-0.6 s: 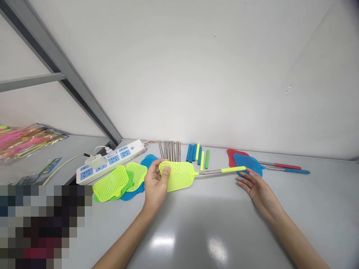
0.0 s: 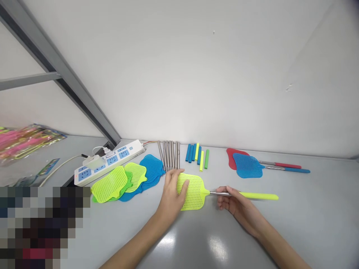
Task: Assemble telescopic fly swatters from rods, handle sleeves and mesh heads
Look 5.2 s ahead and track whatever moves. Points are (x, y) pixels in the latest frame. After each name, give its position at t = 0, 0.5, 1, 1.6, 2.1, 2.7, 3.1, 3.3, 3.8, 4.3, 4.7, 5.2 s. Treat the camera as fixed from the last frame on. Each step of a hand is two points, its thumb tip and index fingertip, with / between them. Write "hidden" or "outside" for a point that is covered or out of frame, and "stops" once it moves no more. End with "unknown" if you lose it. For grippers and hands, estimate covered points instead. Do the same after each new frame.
neon yellow telescopic fly swatter: (221, 194) (216, 198) (214, 199) (214, 203) (216, 204) (216, 204) (216, 203) (216, 203) (217, 204) (219, 203) (221, 203) (222, 205)
left hand: (187, 182)/(186, 171) (202, 201)/(206, 189) (201, 202)/(208, 201) (204, 207)/(209, 208) (206, 208)/(207, 210) (206, 206)/(206, 209) (206, 205)/(206, 208) (206, 205)/(206, 208) (208, 207)/(208, 209) (209, 206)/(208, 208) (209, 207)/(209, 209) (209, 208)/(207, 211)
right hand: (230, 187)/(218, 191) (224, 192)/(211, 193) (222, 193)/(211, 196) (219, 196)/(209, 200) (220, 198)/(209, 200) (220, 198)/(209, 199) (220, 198)/(209, 198) (220, 198)/(208, 198) (221, 199)/(210, 200) (222, 198)/(212, 199) (223, 199)/(213, 199) (224, 202)/(214, 202)

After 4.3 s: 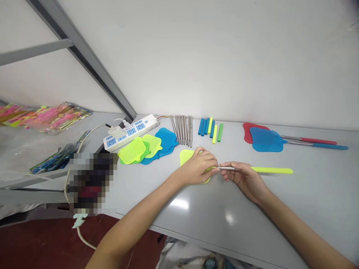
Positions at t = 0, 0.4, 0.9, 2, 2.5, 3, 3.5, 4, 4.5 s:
neon yellow telescopic fly swatter: (229, 168) (232, 169) (232, 170) (228, 166) (229, 172) (230, 168) (229, 164) (223, 166) (222, 169)
left hand: (219, 170)/(218, 172) (219, 171)/(218, 173) (219, 172)/(217, 175) (212, 167)/(210, 171) (210, 175)/(217, 177) (204, 167)/(207, 174) (199, 163)/(203, 170) (216, 169)/(218, 168) (223, 173)/(216, 176)
right hand: (233, 165)/(222, 165) (234, 165)/(223, 165) (235, 167)/(224, 167) (240, 161)/(229, 163) (230, 162)/(227, 170) (237, 159)/(235, 167) (241, 157)/(238, 164) (234, 159)/(230, 166) (231, 161)/(227, 169)

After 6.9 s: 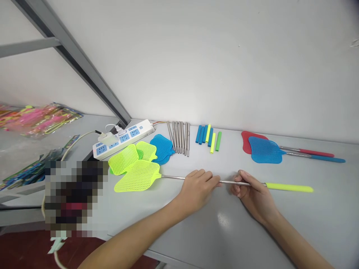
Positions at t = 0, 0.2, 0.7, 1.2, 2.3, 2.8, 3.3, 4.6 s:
neon yellow telescopic fly swatter: (221, 182) (218, 180) (221, 180) (217, 174) (216, 174) (217, 180) stops
left hand: (218, 184)/(217, 182) (213, 185)/(225, 178) (223, 184)/(213, 183) (216, 176)/(205, 175) (217, 179)/(209, 176) (222, 185)/(214, 182) (219, 182)/(214, 180) (214, 179)/(205, 179)
right hand: (243, 173)/(240, 183) (242, 173)/(240, 183) (241, 174)/(241, 184) (251, 172)/(251, 181) (256, 170)/(255, 181) (247, 172)/(245, 183) (241, 175)/(240, 190) (259, 179)/(270, 196)

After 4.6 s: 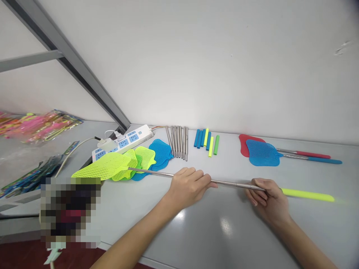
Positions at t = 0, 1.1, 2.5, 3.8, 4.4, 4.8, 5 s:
neon yellow telescopic fly swatter: (214, 182) (213, 176) (212, 175) (228, 171) (228, 163) (233, 156) (234, 157)
left hand: (213, 184)/(203, 184) (208, 180)/(203, 178) (205, 177)/(200, 175) (205, 170)/(204, 170) (211, 175)/(216, 171) (194, 149)/(202, 153) (185, 147)/(190, 150)
right hand: (257, 183)/(268, 200) (257, 171)/(261, 187) (259, 173)/(271, 193) (273, 167)/(281, 186) (263, 162)/(256, 162) (271, 155)/(259, 155) (276, 156)/(261, 156)

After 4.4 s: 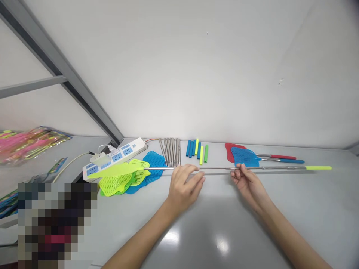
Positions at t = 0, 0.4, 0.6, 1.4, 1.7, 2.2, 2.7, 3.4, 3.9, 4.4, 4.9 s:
neon yellow telescopic fly swatter: (216, 168) (220, 162) (220, 163) (216, 167) (216, 165) (209, 164) (204, 164) (204, 163) (197, 170) (198, 170) (199, 167)
left hand: (202, 180)/(206, 176) (186, 159)/(194, 161) (178, 157)/(183, 159) (168, 158)/(172, 162) (167, 157)/(170, 161) (153, 155)/(158, 158) (148, 154)/(154, 158) (177, 159)/(179, 160) (178, 161)/(183, 165) (179, 162)/(184, 167) (168, 157)/(178, 162)
right hand: (244, 165)/(238, 166) (249, 159)/(240, 160) (253, 160)/(243, 161) (269, 164)/(261, 168) (270, 163)/(264, 167) (288, 165)/(280, 167) (290, 168)/(286, 170) (244, 165)/(238, 165) (234, 169)/(229, 169) (234, 170)/(229, 169) (242, 166)/(237, 166)

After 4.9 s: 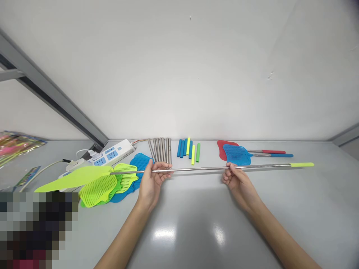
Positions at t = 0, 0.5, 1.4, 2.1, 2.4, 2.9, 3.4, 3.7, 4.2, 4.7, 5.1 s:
neon yellow telescopic fly swatter: (190, 170) (189, 170) (192, 169) (214, 164) (217, 152) (217, 152) (212, 154) (219, 155) (221, 158) (235, 157) (234, 156)
left hand: (155, 161)/(167, 166) (139, 160)/(161, 163) (149, 162)/(160, 165) (144, 151)/(144, 154) (137, 141)/(147, 141) (136, 143)/(147, 142) (141, 145)/(154, 145) (147, 147)/(160, 148) (161, 148)/(173, 152) (177, 151)/(188, 153) (168, 146)/(179, 147)
right hand: (234, 166)/(229, 165) (237, 165)/(230, 165) (235, 164)/(230, 164) (245, 155)/(250, 165) (246, 145)/(249, 154) (245, 147)/(249, 156) (241, 150)/(246, 158) (244, 149)/(247, 158) (240, 151)/(241, 160) (239, 148)/(239, 158) (242, 148)/(243, 157)

